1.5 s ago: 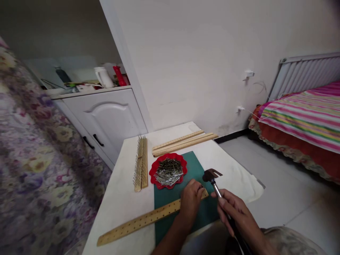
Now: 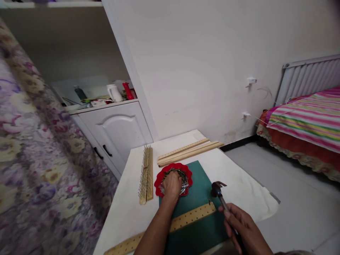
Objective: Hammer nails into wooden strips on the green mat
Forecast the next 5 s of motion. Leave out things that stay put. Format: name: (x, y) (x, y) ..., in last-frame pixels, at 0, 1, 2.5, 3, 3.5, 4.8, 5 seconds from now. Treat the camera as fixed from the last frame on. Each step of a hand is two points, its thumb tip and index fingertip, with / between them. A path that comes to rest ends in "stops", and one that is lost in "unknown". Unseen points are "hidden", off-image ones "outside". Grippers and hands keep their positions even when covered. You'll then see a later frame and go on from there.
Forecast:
claw hammer: (224, 204) (234, 209) (232, 209) (227, 205) (224, 204) (229, 206) (227, 207)
left hand: (180, 178)/(179, 179) (211, 207)/(212, 209) (213, 208)/(215, 210) (176, 180)/(179, 179) (175, 178)/(177, 179) (203, 204)/(208, 207) (205, 202)/(208, 203)
right hand: (223, 207)/(222, 214) (233, 209)/(229, 213) (232, 213)/(228, 217) (227, 209)/(224, 213) (222, 207)/(221, 212) (227, 207)/(224, 211) (226, 209)/(223, 212)

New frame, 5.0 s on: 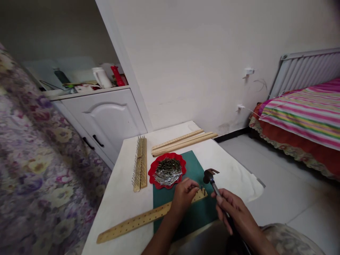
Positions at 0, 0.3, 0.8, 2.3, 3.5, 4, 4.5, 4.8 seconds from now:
claw hammer: (217, 193) (212, 195) (209, 200) (215, 189) (215, 188) (215, 192) (215, 194) (220, 191)
metal nail: hidden hidden hidden hidden (168, 160) (204, 198) (208, 201) (197, 184)
left hand: (197, 189)/(199, 190) (198, 189)/(198, 192) (198, 190)/(197, 194) (170, 164)/(173, 165) (169, 160)/(169, 159) (202, 196)/(200, 196) (207, 205)/(209, 208) (199, 186)/(200, 186)
right hand: (216, 195)/(213, 198) (211, 197)/(208, 201) (207, 203)/(204, 206) (215, 191)/(211, 195) (212, 192)/(210, 193) (209, 195)/(209, 195) (210, 199)/(210, 198) (215, 195)/(214, 193)

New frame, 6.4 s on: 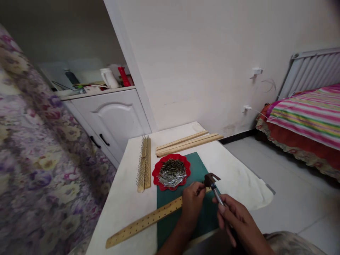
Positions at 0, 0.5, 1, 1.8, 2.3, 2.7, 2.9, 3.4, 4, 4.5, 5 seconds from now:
claw hammer: (218, 199) (218, 199) (217, 198) (215, 198) (217, 199) (221, 197) (220, 196) (211, 197) (207, 200) (213, 196) (214, 196)
metal nail: hidden hidden hidden hidden (199, 197) (198, 185) (198, 186) (198, 186) hidden hidden hidden
left hand: (204, 190)/(207, 192) (176, 170)/(180, 169) unknown
right hand: (217, 201)/(213, 203) (217, 203)/(214, 205) (215, 203)/(213, 208) (209, 201)/(209, 200) (211, 202)/(211, 201) (216, 201)/(215, 200) (215, 201)/(215, 201) (210, 199)/(206, 202) (205, 202)/(202, 204) (211, 198)/(209, 202) (212, 198)/(209, 202)

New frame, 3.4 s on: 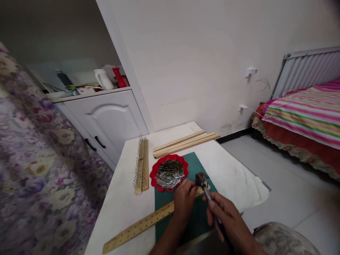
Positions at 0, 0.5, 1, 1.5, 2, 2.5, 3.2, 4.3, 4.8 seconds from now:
claw hammer: (209, 197) (204, 199) (211, 196) (211, 196) (218, 195) (218, 196) (214, 200) stops
metal nail: hidden hidden hidden hidden (179, 164) (194, 189) (199, 190) stops
left hand: (195, 187)/(197, 190) (193, 188)/(196, 192) (175, 167)/(177, 168) (179, 162)/(178, 165) (178, 166)/(180, 166) (197, 189)/(196, 190) (198, 193)/(201, 193) (176, 171)/(176, 174) (178, 166)/(176, 168)
right hand: (207, 199)/(204, 202) (203, 201)/(200, 204) (209, 198)/(207, 201) (209, 197)/(207, 201) (216, 195)/(213, 199) (217, 196)/(213, 200) (214, 202)/(209, 206) stops

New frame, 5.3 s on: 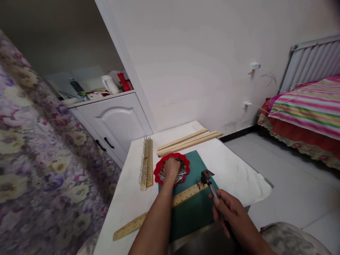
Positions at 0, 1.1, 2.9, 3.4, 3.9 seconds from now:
claw hammer: (215, 194) (213, 195) (206, 192) (207, 192) (210, 192)
left hand: (177, 163)/(178, 165) (192, 185)/(193, 187) (180, 163)/(179, 164) (178, 162)/(179, 165) (199, 213)/(200, 219)
right hand: (213, 196)/(210, 200) (212, 194)/(208, 198) (204, 195)/(202, 199) (206, 194)/(203, 199) (204, 197)/(205, 195)

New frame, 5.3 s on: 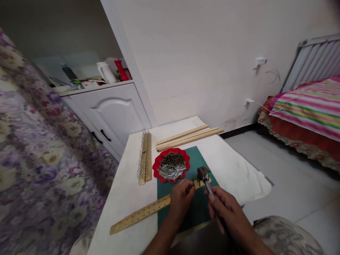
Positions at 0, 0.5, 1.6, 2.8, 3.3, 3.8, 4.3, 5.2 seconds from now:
claw hammer: (210, 191) (206, 195) (207, 192) (208, 190) (208, 191) (198, 192) (196, 193) (211, 187)
left hand: (193, 188)/(195, 191) (192, 189)/(194, 193) (172, 158)/(172, 159) (181, 186)/(185, 186) (188, 183)/(189, 183) (187, 186)/(189, 186) (186, 187)/(189, 188) (185, 192)/(190, 183)
right hand: (208, 193)/(205, 196) (205, 198)/(202, 202) (205, 195)/(203, 200) (208, 193)/(204, 196) (207, 194)/(204, 198) (196, 194)/(194, 199) (195, 197)/(192, 200) (210, 189)/(206, 190)

